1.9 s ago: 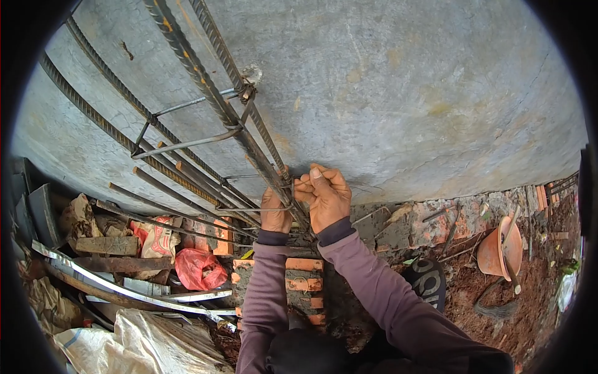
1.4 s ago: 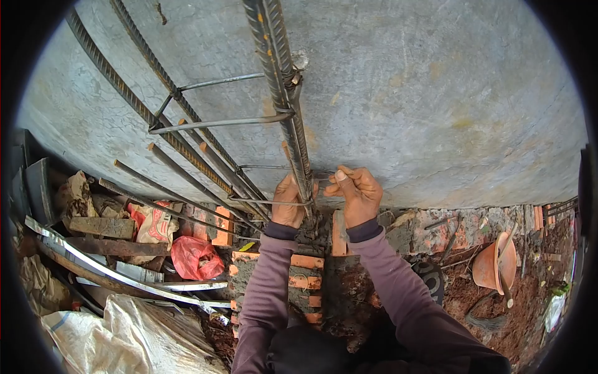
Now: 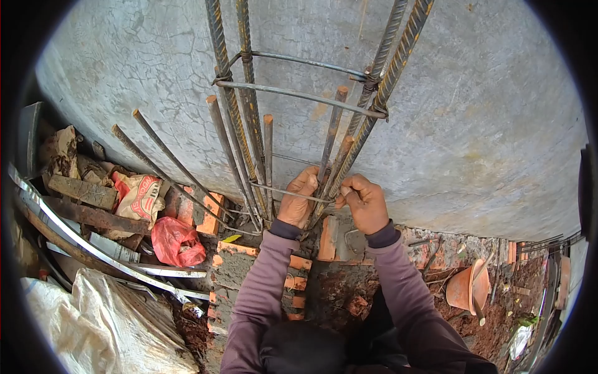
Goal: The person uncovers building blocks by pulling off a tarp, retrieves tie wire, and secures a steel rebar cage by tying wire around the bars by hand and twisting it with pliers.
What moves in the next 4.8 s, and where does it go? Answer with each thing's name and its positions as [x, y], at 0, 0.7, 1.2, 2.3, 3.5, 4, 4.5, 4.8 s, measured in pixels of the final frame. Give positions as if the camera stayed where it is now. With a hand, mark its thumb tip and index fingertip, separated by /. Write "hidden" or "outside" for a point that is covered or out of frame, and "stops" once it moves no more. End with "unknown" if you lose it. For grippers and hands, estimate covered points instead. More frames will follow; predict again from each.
thin steel tie wire: [340, 189] [343, 184] [346, 184] [348, 168] [344, 185] [332, 181] [339, 183] [341, 187]
left hand: [314, 176]/[324, 171] [318, 177]/[323, 168] [319, 175]/[325, 169] [324, 173]/[331, 163] stops
right hand: [345, 188]/[340, 188] [361, 188]/[349, 186] [367, 190]/[356, 186] [350, 158]/[351, 160] [348, 188]/[329, 163] [337, 181]/[322, 163] [340, 173]/[318, 165] [339, 179]/[326, 174]

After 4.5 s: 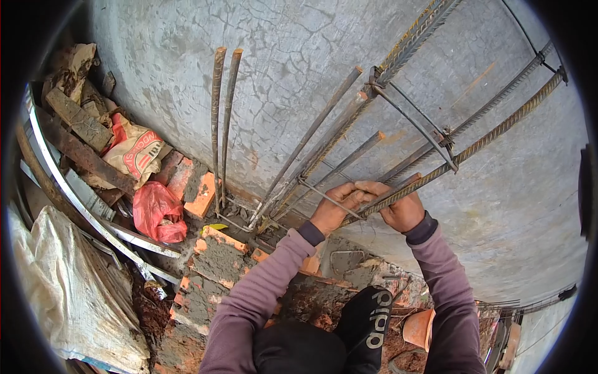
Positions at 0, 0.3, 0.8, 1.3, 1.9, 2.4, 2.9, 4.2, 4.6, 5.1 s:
thin steel tie wire: [373, 206] [373, 210] [390, 196] [397, 201] [396, 203] [406, 201] [399, 203] [406, 200] [403, 198] [422, 199]
left hand: [363, 193]/[368, 192] [363, 195]/[366, 188] [363, 192]/[365, 185] [360, 193]/[358, 183] [359, 193]/[358, 183] [358, 193]/[361, 186] [356, 192]/[361, 192] [365, 194]/[364, 184] stops
right hand: [378, 197]/[364, 185] [375, 202]/[367, 194] [373, 203]/[373, 202] [370, 210]/[369, 198] [369, 204]/[373, 200] [383, 211]/[382, 195] [379, 206]/[376, 205] [382, 200]/[379, 193] [380, 195]/[379, 194] [395, 200]/[394, 194]

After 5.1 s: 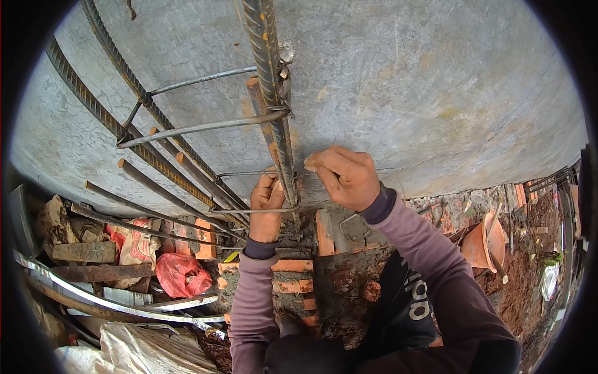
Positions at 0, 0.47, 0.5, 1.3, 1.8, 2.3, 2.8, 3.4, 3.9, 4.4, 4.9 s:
steel pliers with orange-banded handles: [434, 209] [426, 212] [426, 213] [418, 217] [446, 221] [466, 215] [352, 182] [347, 177] [346, 173] [333, 229] [349, 195]
thin steel tie wire: [303, 171] [303, 178] [303, 179] hidden hidden [305, 191] [305, 191] [300, 181] [311, 178] [305, 183] [314, 180]
right hand: [321, 165]/[313, 160] [312, 187]/[308, 187] [311, 185]/[308, 186] [422, 212]/[435, 218] [444, 217]/[441, 217] [464, 232]/[457, 208] [391, 201]/[370, 166] [398, 191]/[367, 157] [377, 187]/[397, 176] [338, 267]/[345, 267] [379, 213]/[364, 189]

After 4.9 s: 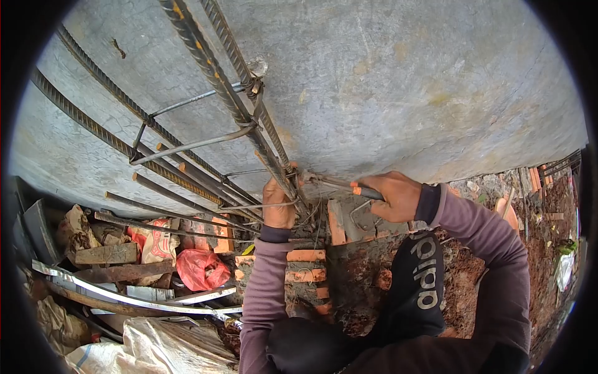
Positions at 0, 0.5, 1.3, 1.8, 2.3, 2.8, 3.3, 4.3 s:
steel pliers with orange-banded handles: [348, 186] [342, 177] [340, 212] [345, 213] [342, 209] [338, 207] [342, 205] [354, 180]
left hand: [282, 178]/[290, 164] [282, 176]/[291, 163] [283, 185]/[288, 174] [231, 164]/[252, 145] [251, 138]/[257, 126] [236, 123]/[271, 126] [229, 127]/[276, 132] [250, 126]/[277, 128]
right hand: [377, 203]/[362, 180] [370, 185]/[356, 165] [340, 242]/[342, 231] [347, 240]/[349, 225] [347, 239]/[348, 225] [344, 234]/[339, 211] [354, 227]/[347, 210] [354, 190]/[354, 192]

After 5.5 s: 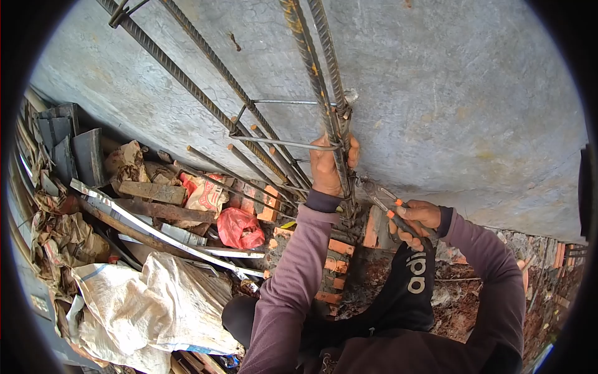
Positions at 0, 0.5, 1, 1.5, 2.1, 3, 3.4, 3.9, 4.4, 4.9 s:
steel pliers with orange-banded handles: [392, 207] [382, 220] [393, 204] [396, 201] [398, 204] [395, 198] [392, 212] [398, 198] [398, 202] [398, 227]
left hand: [330, 135]/[351, 143] [330, 133]/[351, 143] [328, 132]/[353, 143] [329, 133]/[351, 142] [304, 192]/[326, 185] [399, 189]/[390, 205] [371, 181]/[392, 179] [381, 178]/[395, 177] [379, 170]/[392, 173] [396, 203]/[410, 205]
right hand: [398, 209]/[393, 230] [381, 243]/[380, 241] [397, 221]/[405, 232] [409, 222]/[417, 199] [411, 206]/[405, 226] [410, 218]/[420, 210] [404, 242]/[410, 244] [412, 218]/[418, 207] [404, 233]/[407, 227] [408, 258]/[405, 252]

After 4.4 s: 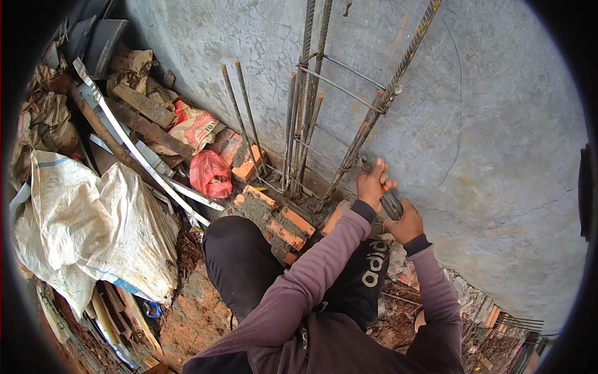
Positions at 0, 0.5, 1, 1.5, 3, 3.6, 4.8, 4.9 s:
steel pliers with orange-banded handles: [384, 192] [380, 210] [428, 272] [427, 268] [349, 247] [350, 241] [373, 256] [374, 259]
left hand: [380, 159]/[387, 167] [389, 186]/[397, 195] [445, 255]/[442, 270] [450, 254]/[450, 256] [360, 221]/[361, 224] [344, 230]/[334, 209] [370, 243]/[365, 241] [369, 248]/[364, 246]
right hand: [380, 220]/[383, 217] [380, 242]/[376, 237] [472, 276]/[445, 231] [429, 288]/[413, 262] [345, 267]/[350, 247] [348, 257]/[343, 238] [366, 277]/[367, 261] [369, 279]/[368, 267]

